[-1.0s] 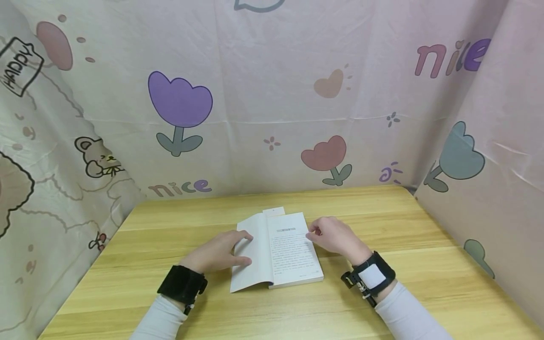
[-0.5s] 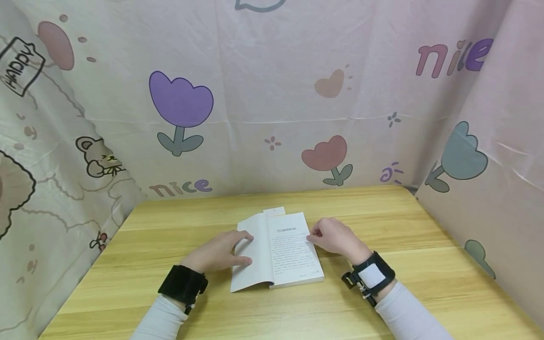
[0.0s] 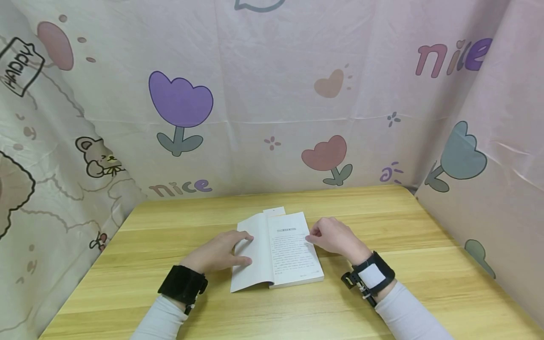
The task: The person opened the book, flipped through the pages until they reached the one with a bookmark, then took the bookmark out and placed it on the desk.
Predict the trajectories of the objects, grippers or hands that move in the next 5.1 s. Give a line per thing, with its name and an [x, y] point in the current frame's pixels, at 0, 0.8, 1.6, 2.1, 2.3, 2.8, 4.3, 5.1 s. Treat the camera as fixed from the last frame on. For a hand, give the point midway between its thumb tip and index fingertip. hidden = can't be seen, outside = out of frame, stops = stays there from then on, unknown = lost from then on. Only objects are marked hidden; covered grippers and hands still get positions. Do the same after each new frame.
right hand: [305, 244] [305, 242] [307, 241] [306, 232] [303, 228] [298, 227] [276, 240] [270, 249]

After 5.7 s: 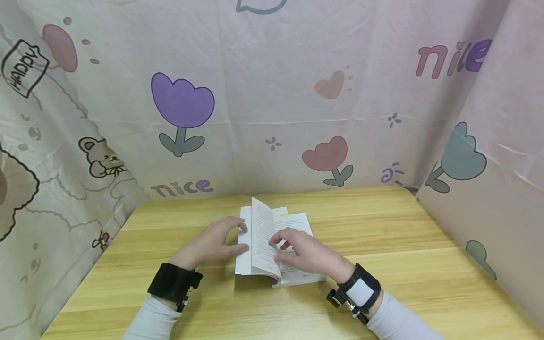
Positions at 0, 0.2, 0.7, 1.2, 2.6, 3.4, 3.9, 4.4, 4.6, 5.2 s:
left hand: [240, 242] [241, 238] [243, 232] [247, 237] [249, 248] stops
right hand: [267, 254] [266, 255] [264, 257] [260, 262] [278, 249] [303, 241] [308, 246] stops

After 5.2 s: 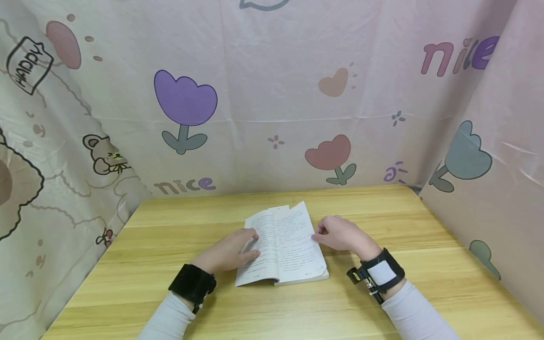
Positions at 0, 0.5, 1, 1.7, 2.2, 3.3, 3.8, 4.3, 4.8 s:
left hand: [254, 247] [251, 249] [250, 248] [246, 246] [245, 246] [239, 244] [235, 237] [238, 225] [255, 242]
right hand: [312, 242] [304, 233] [295, 229] [280, 242] [275, 248] [265, 256] [263, 261] stops

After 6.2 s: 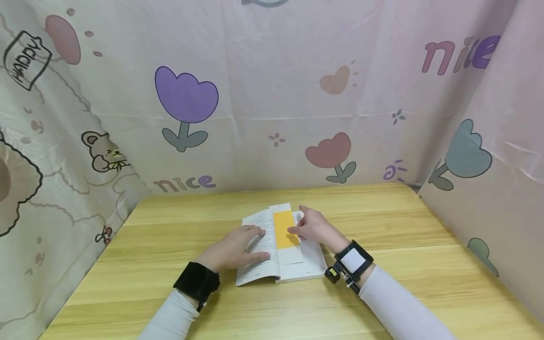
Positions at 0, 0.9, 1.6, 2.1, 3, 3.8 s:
yellow and white bookmark: [286, 232] [286, 229] [313, 219] [333, 224] [337, 230] [337, 231]
right hand: [289, 219] [288, 223] [316, 212] [336, 216] [338, 228] [333, 231]

